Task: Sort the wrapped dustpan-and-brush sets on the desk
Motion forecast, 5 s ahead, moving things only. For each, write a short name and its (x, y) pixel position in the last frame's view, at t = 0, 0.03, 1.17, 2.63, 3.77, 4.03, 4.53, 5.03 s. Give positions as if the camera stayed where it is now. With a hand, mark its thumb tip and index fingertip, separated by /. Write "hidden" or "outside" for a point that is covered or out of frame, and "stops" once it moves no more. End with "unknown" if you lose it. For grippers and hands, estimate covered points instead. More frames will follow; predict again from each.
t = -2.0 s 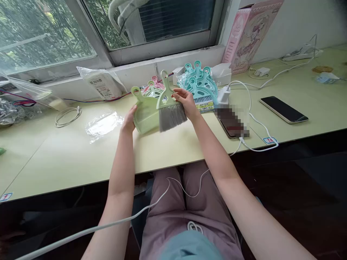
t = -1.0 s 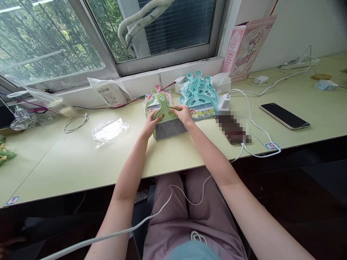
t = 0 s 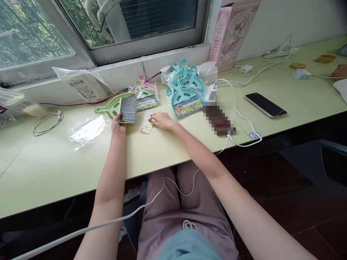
green dustpan: (119, 107) (120, 108) (127, 108) (145, 105) (148, 106) (149, 106) (152, 103) (153, 106)
green hand brush: (120, 108) (121, 109) (128, 108) (146, 105) (149, 106) (149, 106) (153, 103) (154, 105)
colorful paper label: (147, 127) (147, 127) (146, 114) (154, 110) (157, 111) (158, 109) (159, 107) (160, 109)
clear plastic bag: (88, 131) (88, 131) (88, 131) (88, 131) (88, 131) (88, 131) (91, 125) (107, 130)
left hand: (121, 113)/(119, 111) (122, 113)/(119, 111) (128, 112)/(127, 111) (149, 115)/(144, 106) (149, 119)/(146, 108) (134, 112)/(133, 107) (111, 126)/(114, 122) (114, 124)/(117, 121)
right hand: (152, 124)/(149, 122) (151, 124)/(149, 123) (146, 104)/(150, 101) unknown

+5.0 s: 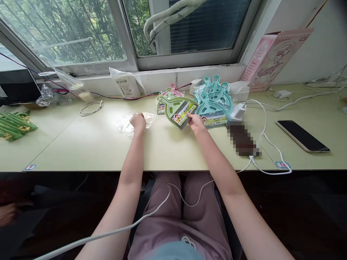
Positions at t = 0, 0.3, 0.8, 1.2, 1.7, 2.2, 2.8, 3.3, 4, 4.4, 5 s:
green dustpan: (179, 110) (178, 111) (175, 111) (172, 111) (170, 120) (172, 111) (161, 117) (156, 119) (183, 100) (183, 100) (186, 98)
green hand brush: (179, 110) (178, 111) (176, 111) (173, 111) (171, 120) (173, 111) (162, 117) (157, 119) (183, 101) (183, 101) (187, 98)
colorful paper label: (185, 115) (184, 116) (182, 115) (182, 114) (179, 120) (179, 116) (171, 119) (168, 120) (186, 110) (186, 109) (190, 107)
clear plastic bag: (134, 123) (139, 132) (140, 118) (146, 126) (141, 124) (149, 101) (149, 114) (159, 116) (179, 101) (181, 102) (186, 99)
left hand: (141, 119)/(144, 117) (149, 117)/(144, 115) (140, 107)/(142, 109) (148, 114)/(148, 116) (151, 109)/(151, 114) (140, 100)/(141, 100) (133, 99)/(150, 93) unknown
right hand: (186, 113)/(188, 109) (185, 114)/(186, 111) (182, 114)/(185, 112) (181, 112)/(183, 110) (178, 118)/(179, 116) (180, 114)/(182, 112) (170, 116)/(173, 116) (167, 118)/(167, 117) (187, 111)/(189, 109) (188, 111)/(191, 109) (192, 110)/(194, 105)

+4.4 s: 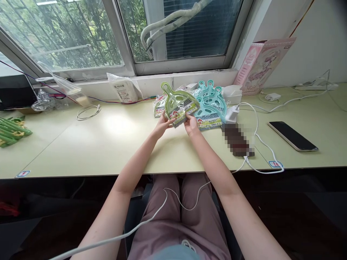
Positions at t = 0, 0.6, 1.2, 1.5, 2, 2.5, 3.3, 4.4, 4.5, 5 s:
green dustpan: (179, 104) (182, 102) (178, 103) (178, 103) (178, 100) (178, 100) (178, 102) (155, 104) (156, 105) (161, 110)
green hand brush: (179, 105) (183, 102) (178, 104) (179, 103) (179, 101) (179, 101) (179, 103) (156, 105) (156, 106) (161, 111)
colorful paper label: (183, 113) (186, 111) (182, 112) (183, 111) (184, 110) (183, 110) (182, 112) (159, 112) (159, 112) (163, 118)
clear plastic bag: (177, 105) (181, 103) (178, 105) (178, 105) (178, 102) (178, 102) (178, 104) (156, 106) (156, 107) (161, 112)
left hand: (176, 120)/(170, 107) (180, 118)/(177, 112) (177, 116)/(173, 113) (177, 115)/(172, 112) (176, 114)/(172, 110) (176, 114)/(171, 109) (176, 115)/(171, 110) (150, 118)/(148, 115) (149, 117)/(148, 114) (154, 121)/(155, 118)
right hand: (185, 114)/(188, 112) (188, 113)/(190, 109) (186, 112)/(186, 111) (187, 111)/(187, 109) (186, 110)/(187, 109) (187, 110)/(187, 110) (185, 110)/(186, 109) (182, 121)/(179, 115) (183, 119)/(178, 110) (176, 116)/(177, 117)

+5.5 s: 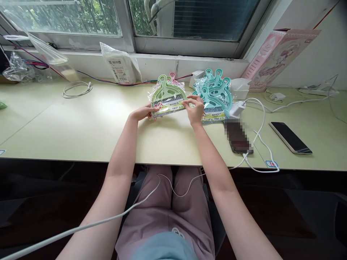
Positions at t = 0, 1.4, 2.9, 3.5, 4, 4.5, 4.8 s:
green dustpan: (167, 96) (172, 99) (179, 92) (175, 91) (176, 93) (171, 94) (171, 95)
green hand brush: (168, 97) (172, 100) (180, 93) (176, 92) (176, 94) (172, 94) (172, 96)
colorful paper label: (169, 107) (174, 108) (180, 104) (175, 104) (176, 105) (171, 106) (171, 107)
clear plastic bag: (167, 99) (172, 101) (179, 95) (175, 94) (176, 95) (171, 96) (171, 98)
right hand: (184, 102)/(184, 103) (187, 105)/(187, 104) (191, 100)/(199, 97) (182, 101)/(187, 96) (183, 100)/(187, 100) (186, 97)/(183, 104) (184, 98)/(181, 106)

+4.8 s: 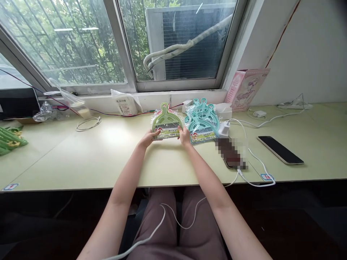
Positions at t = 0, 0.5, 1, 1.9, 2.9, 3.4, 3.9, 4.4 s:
green dustpan: (166, 123) (167, 123) (164, 125) (119, 122) (113, 133) stops
green hand brush: (167, 123) (167, 123) (165, 126) (120, 122) (113, 133) stops
colorful paper label: (167, 132) (168, 132) (164, 134) (119, 134) (107, 139) stops
clear plastic bag: (166, 125) (167, 125) (164, 127) (121, 120) (114, 133) stops
wrapped green dustpan-and-brush set: hidden hidden hidden (165, 121) (165, 121) (165, 121) (164, 123) (155, 119)
left hand: (162, 131)/(161, 131) (160, 126)/(162, 129) (157, 127)/(157, 130) (107, 127)/(112, 128) (127, 132)/(125, 127) (142, 126)/(141, 122) (158, 129)/(154, 128) (143, 127)/(144, 125)
right hand: (177, 124)/(176, 130) (181, 123)/(180, 132) (175, 127)/(177, 134) (190, 120)/(180, 123) (201, 129)/(192, 126) (204, 126)/(194, 126) (175, 128)/(170, 133) (157, 141)/(156, 130)

